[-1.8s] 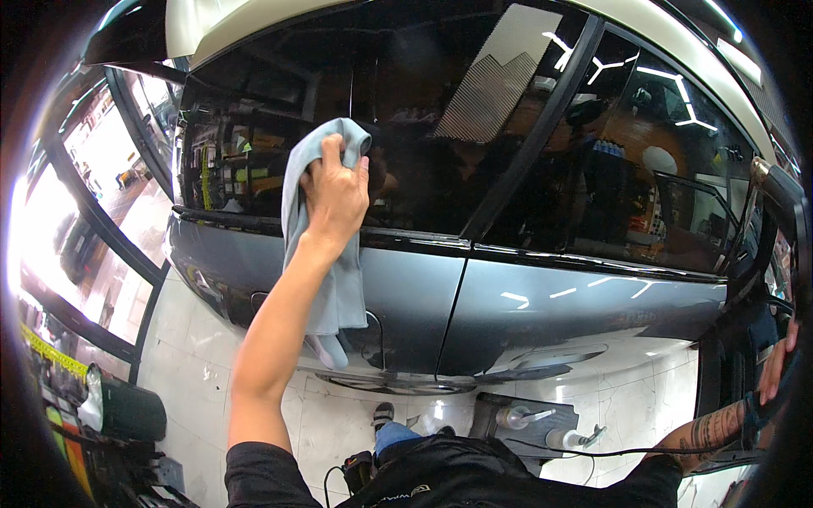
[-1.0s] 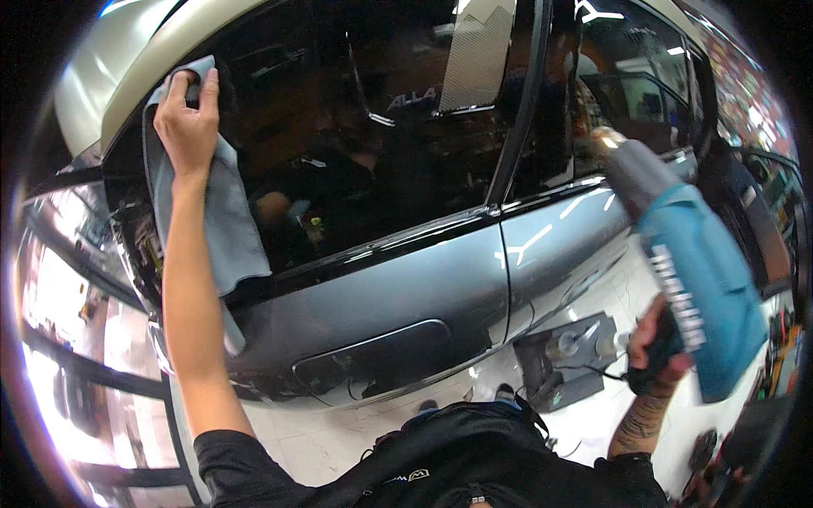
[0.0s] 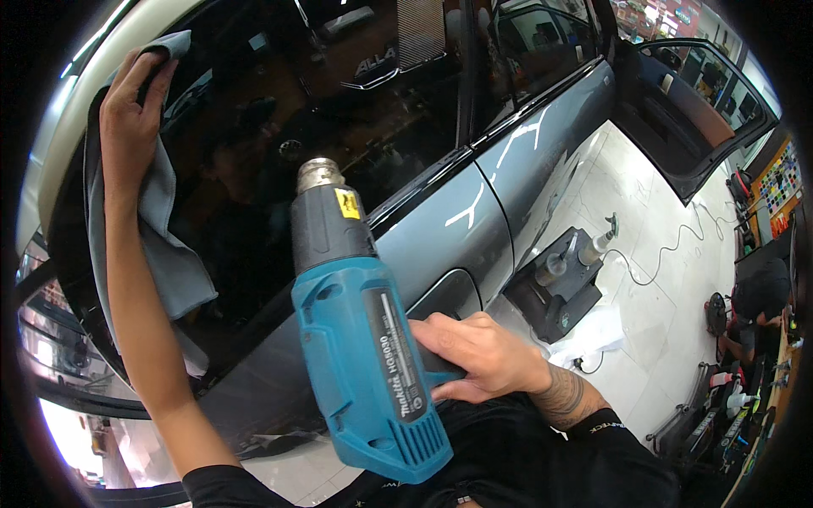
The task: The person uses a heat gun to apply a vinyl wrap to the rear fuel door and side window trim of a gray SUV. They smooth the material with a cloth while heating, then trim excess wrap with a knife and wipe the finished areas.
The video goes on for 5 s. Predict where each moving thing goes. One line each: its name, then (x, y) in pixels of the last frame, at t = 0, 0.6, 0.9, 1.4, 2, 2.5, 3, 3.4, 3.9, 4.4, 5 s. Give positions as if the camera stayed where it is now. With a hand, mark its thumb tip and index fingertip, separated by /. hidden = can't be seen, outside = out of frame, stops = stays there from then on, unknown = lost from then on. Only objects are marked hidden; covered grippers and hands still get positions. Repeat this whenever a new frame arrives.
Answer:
gray microfiber cloth: (158, 210) (162, 192) (176, 172) (196, 148) (255, 83) (377, 127) (393, 148) (389, 169) (381, 176) (371, 200) (362, 227)
teal Makita heat gun: (362, 330) (410, 287) (448, 255) (487, 215) (508, 304) (602, 287) (608, 264) (606, 273) (615, 295) (610, 316) (600, 332)
left hand: (170, 65)/(170, 52) (192, 60)/(197, 39) (213, 48)/(219, 27) (241, 43)/(250, 24) (337, 70)/(365, 64) (418, 80)/(438, 86) (410, 100)/(425, 92) (400, 109)/(404, 98) (386, 110)/(393, 94) (362, 121)/(375, 111) (334, 151)/(343, 133)
right hand: (429, 401)/(407, 316) (458, 364)/(451, 280) (482, 330)/(481, 250) (522, 280)/(507, 220) (554, 359)/(539, 303) (621, 337)/(616, 300) (635, 308)/(624, 275) (631, 316)/(620, 286) (629, 338)/(623, 312) (619, 358)/(615, 333) (606, 377)/(605, 350)

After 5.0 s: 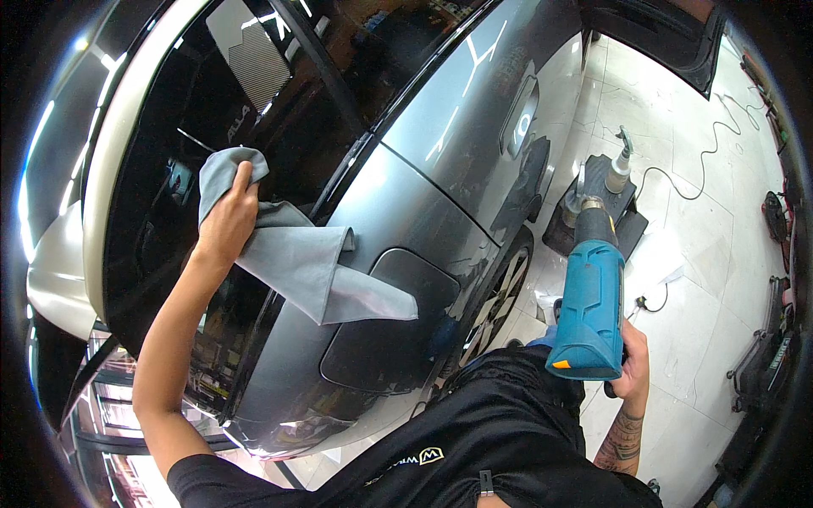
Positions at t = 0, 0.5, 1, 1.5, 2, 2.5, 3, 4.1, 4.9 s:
gray microfiber cloth: (292, 251) (275, 260) (287, 248) (297, 241) (315, 223) (345, 216) (285, 445) (324, 230) (295, 328)
teal Makita heat gun: (591, 295) (571, 290) (578, 264) (576, 225) (575, 212) (594, 198) (566, 193) (626, 201) (506, 33)
left hand: (240, 203)/(243, 185) (224, 179)/(229, 165) (245, 165)/(237, 163) (255, 168)/(239, 169) (270, 147)/(251, 143) (244, 172)/(227, 196) (172, 463)/(185, 465) (145, 219)/(169, 210) (179, 283)/(179, 265)
right hand: (602, 358)/(605, 316) (594, 355)/(592, 309) (608, 327)/(601, 283) (614, 274)/(599, 239) (626, 256)/(601, 223) (634, 230)/(615, 207) (612, 231)/(591, 207) (656, 243)/(648, 234) (598, 63)/(498, 75)

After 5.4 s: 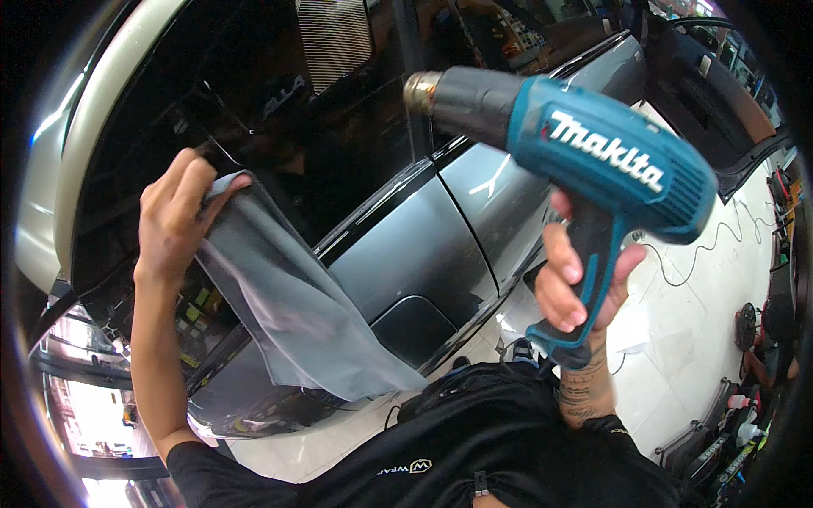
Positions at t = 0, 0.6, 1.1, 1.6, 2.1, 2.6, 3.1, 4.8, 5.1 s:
gray microfiber cloth: (290, 292) (311, 292) (332, 276) (389, 218) (407, 226) (407, 241) (398, 253) (109, 284) (118, 295)
teal Makita heat gun: (582, 159) (535, 198) (600, 240) (648, 259) (648, 268) (655, 271) (657, 278) (263, 377) (263, 373)
left hand: (239, 179)/(209, 183) (280, 159)/(259, 147) (304, 123)/(270, 114) (369, 71)/(327, 66) (382, 80)/(337, 74) (354, 97)/(312, 99) (331, 114)/(290, 121) (104, 186)/(101, 167) (121, 193)/(125, 173)
right hand: (646, 250)/(547, 192) (584, 283)/(494, 216) (619, 320)/(564, 261) (657, 316)/(628, 278) (659, 323)/(626, 323) (666, 328)/(632, 327) (666, 331)/(635, 332) (317, 448)/(287, 380) (315, 442)/(288, 374)

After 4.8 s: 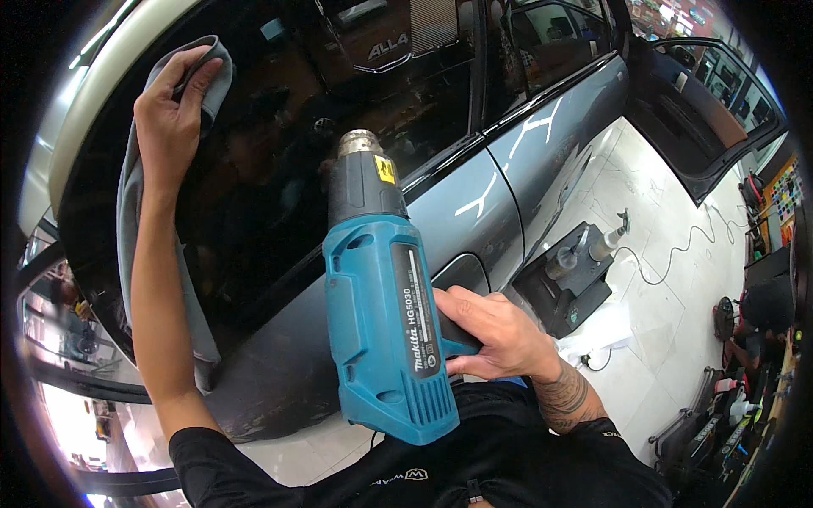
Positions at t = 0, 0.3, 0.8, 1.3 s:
gray microfiber cloth: (159, 190) (168, 208) (185, 182) (223, 158)
teal Makita heat gun: (384, 295) (379, 293) (370, 274) (484, 277)
left hand: (207, 68)/(210, 48) (222, 85)/(237, 66) (273, 82)/(293, 68) (324, 96)/(348, 84)
right hand: (436, 377)/(426, 285) (430, 373)/(421, 283) (429, 354)/(419, 264) (522, 344)/(514, 280)

